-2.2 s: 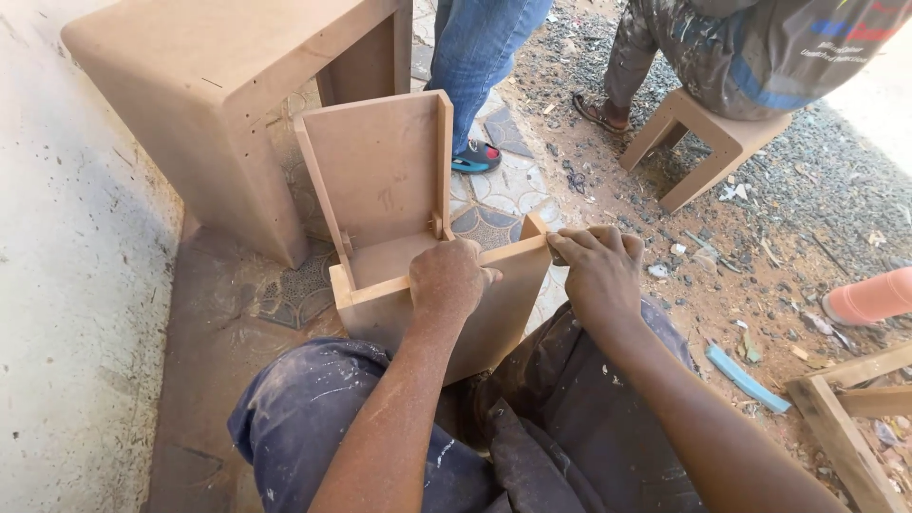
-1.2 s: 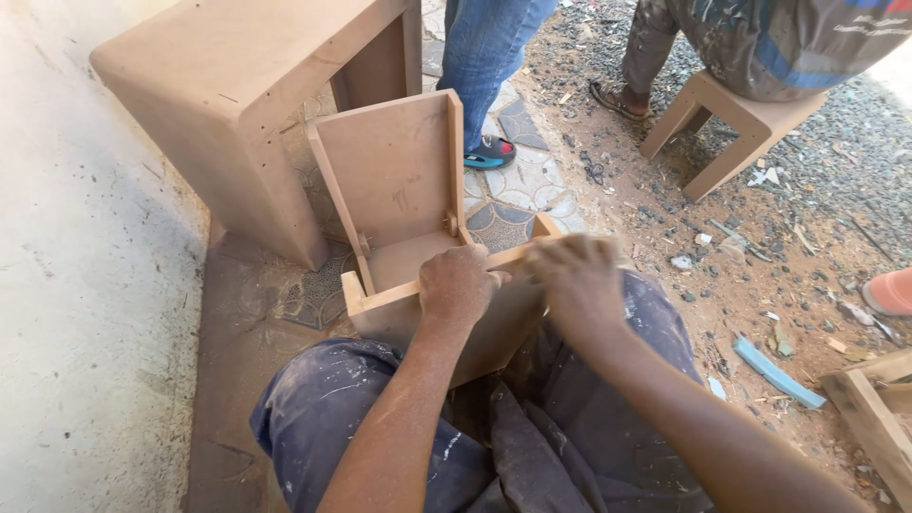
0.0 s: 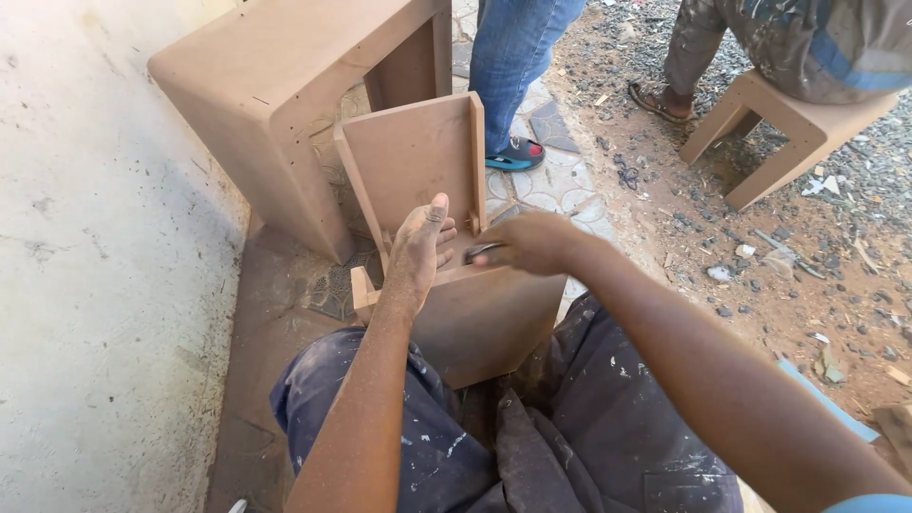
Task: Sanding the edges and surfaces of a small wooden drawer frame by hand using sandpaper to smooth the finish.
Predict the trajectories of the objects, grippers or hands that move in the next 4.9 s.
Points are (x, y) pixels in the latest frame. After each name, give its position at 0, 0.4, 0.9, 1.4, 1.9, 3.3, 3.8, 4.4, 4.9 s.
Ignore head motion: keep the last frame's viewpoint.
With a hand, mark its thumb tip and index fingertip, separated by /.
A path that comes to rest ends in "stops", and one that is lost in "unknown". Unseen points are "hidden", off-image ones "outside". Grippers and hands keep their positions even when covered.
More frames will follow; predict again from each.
folded sandpaper: (483, 252) (494, 258) (529, 255) (549, 260) (558, 246) (520, 255) (517, 239) (515, 244) (532, 233)
left hand: (438, 197)/(444, 207) (434, 192)/(444, 216) (478, 219)/(473, 246) (471, 213)/(470, 240) (481, 219)/(479, 244) (445, 292)/(415, 278) (450, 285)/(396, 245) (454, 286)/(389, 231) (451, 290)/(412, 257)
right hand: (473, 253)/(475, 246) (511, 264)/(499, 252) (558, 268)/(544, 243) (579, 277)/(564, 252) (559, 281)/(575, 224) (557, 275)/(529, 246) (549, 238)/(513, 237) (538, 245)/(513, 249) (567, 247)/(531, 231)

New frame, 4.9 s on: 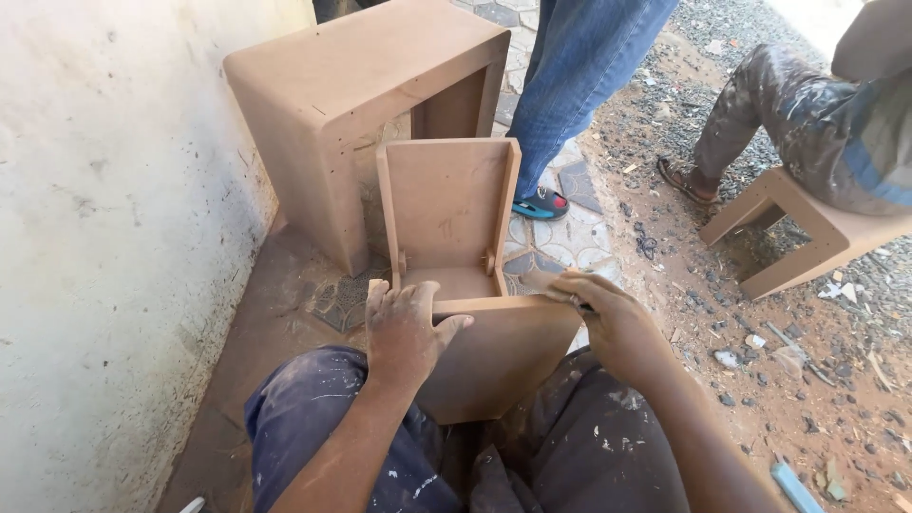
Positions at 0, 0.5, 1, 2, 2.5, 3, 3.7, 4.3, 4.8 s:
folded sandpaper: (553, 286) (598, 239) (612, 260) (574, 273) (579, 286) (558, 290) (580, 296) (551, 314) (548, 312)
left hand: (463, 327)/(432, 288) (565, 354)/(569, 304) (498, 359)/(497, 305) (555, 339)/(564, 302) (518, 321)/(489, 327) (517, 324)/(492, 330) (520, 321)/(493, 325) (510, 320)/(494, 318) (506, 321)/(496, 315)
right hand: (585, 307)/(552, 285) (618, 257)/(620, 237) (657, 264)/(640, 253) (598, 267)/(594, 264) (581, 292)/(607, 270) (549, 307)/(570, 267) (566, 316)/(581, 288) (537, 339)/(557, 300) (546, 338)/(558, 307)

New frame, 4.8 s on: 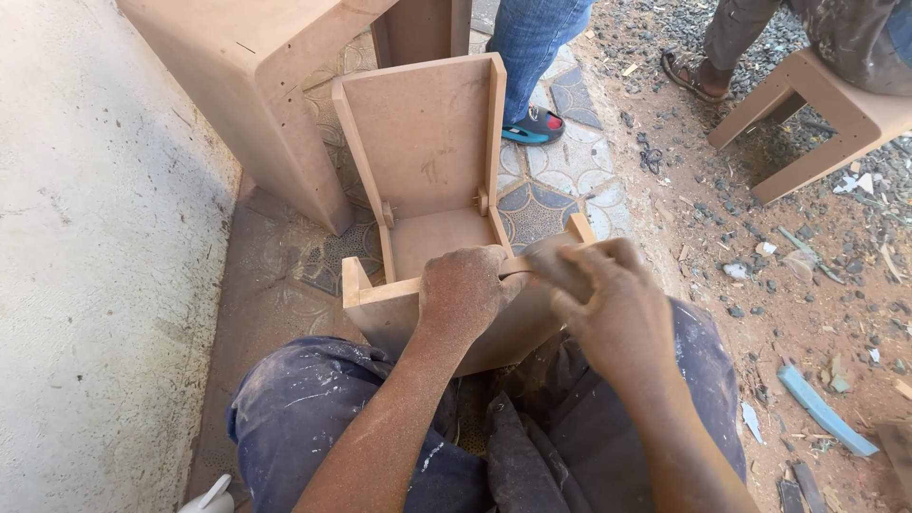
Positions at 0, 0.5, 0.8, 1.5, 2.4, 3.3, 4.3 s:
folded sandpaper: (559, 266) (574, 256) (561, 255) (545, 244) (558, 230) (549, 245) (566, 258)
left hand: (510, 278)/(498, 272) (520, 279)/(499, 273) (513, 278)/(498, 271) (554, 252)/(529, 246) (551, 257)/(552, 248) (557, 267)/(550, 238) (562, 288)/(562, 235)
right hand: (559, 297)/(570, 258) (575, 285)/(582, 251) (547, 278)/(563, 239) (561, 251)/(588, 224) (546, 265)/(558, 230) (563, 259)/(590, 244) (603, 242)/(585, 239)

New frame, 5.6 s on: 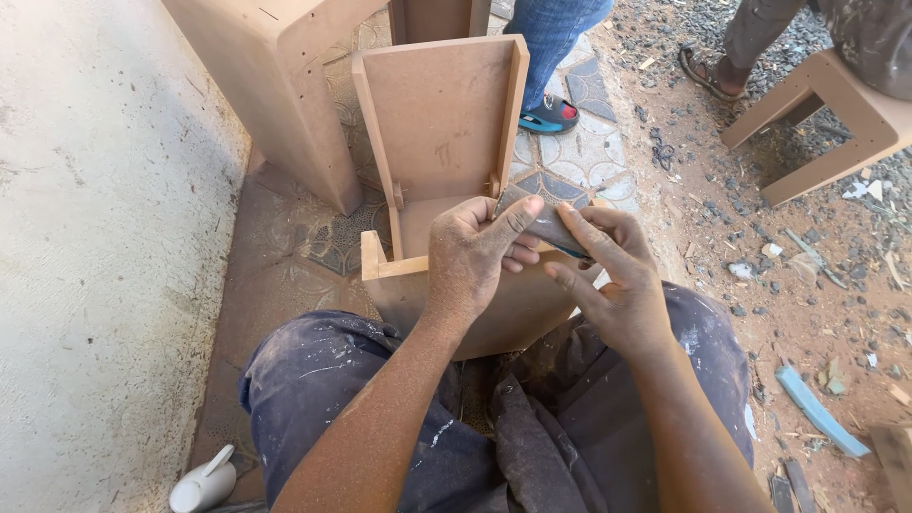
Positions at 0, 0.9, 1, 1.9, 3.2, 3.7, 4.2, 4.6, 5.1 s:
folded sandpaper: (544, 225) (662, 216) (642, 231) (572, 261) (551, 273) (584, 221) (613, 227) (629, 240) (566, 253)
left hand: (532, 203)/(518, 230) (529, 223)/(508, 213) (530, 265)/(505, 241) (515, 263)/(499, 249) (517, 255)/(490, 259) (511, 265)/(498, 235) (527, 264)/(501, 247) (530, 265)/(496, 251) (528, 264)/(498, 256)
right hand: (542, 264)/(565, 205) (662, 231)/(681, 198) (646, 252)/(659, 221) (581, 290)/(578, 251) (543, 308)/(569, 275) (597, 230)/(599, 204) (609, 252)/(617, 205) (617, 268)/(638, 226) (579, 277)/(582, 244)

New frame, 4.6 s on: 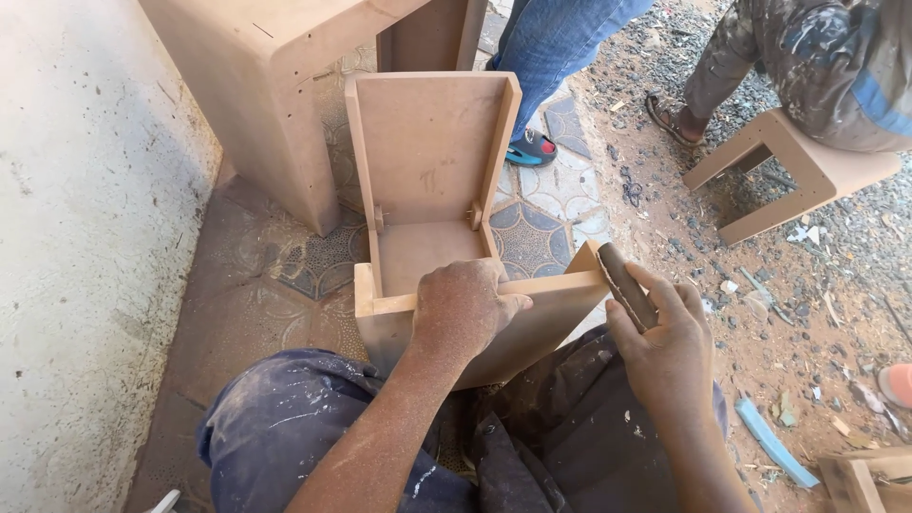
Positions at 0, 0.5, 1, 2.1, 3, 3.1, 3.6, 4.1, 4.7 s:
folded sandpaper: (624, 285) (565, 296) (579, 295) (569, 289) (588, 262) (611, 258) (604, 259) (588, 263) (585, 264)
right hand: (613, 311)/(632, 272) (579, 321)/(580, 287) (590, 320)/(595, 289) (567, 309)/(563, 278) (608, 274)/(588, 254) (624, 270)/(611, 251) (614, 275)/(605, 249) (597, 281)/(587, 254) (605, 294)/(590, 254)

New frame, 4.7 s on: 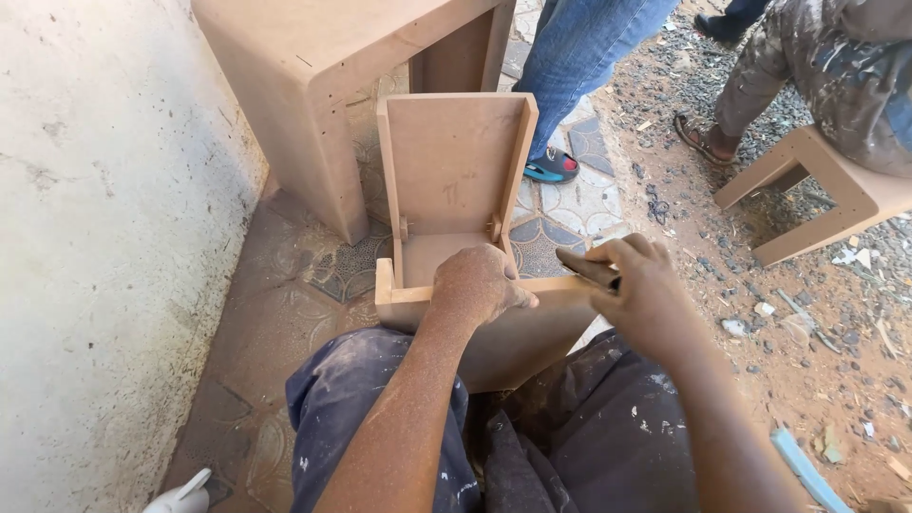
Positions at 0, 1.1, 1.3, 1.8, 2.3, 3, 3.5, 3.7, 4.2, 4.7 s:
folded sandpaper: (587, 269) (531, 296) (515, 288) (521, 287) (532, 291) (603, 281) (605, 280) (589, 290) (589, 294) (605, 289)
left hand: (522, 299)/(512, 286) (510, 239)/(495, 271) (495, 228)/(491, 256) (476, 214)/(474, 248) (477, 221)/(471, 252) (521, 295)/(496, 288) (522, 302)/(489, 296) (530, 301)/(481, 297) (524, 300)/(492, 297) (521, 297)/(491, 294)
right hand: (605, 298)/(592, 261) (517, 320)/(525, 264) (513, 316)/(532, 274) (520, 319)/(541, 271) (527, 316)/(543, 271) (599, 299)/(606, 263) (601, 289)/(611, 270) (592, 302)/(596, 284) (587, 303)/(591, 291) (607, 298)/(614, 283)

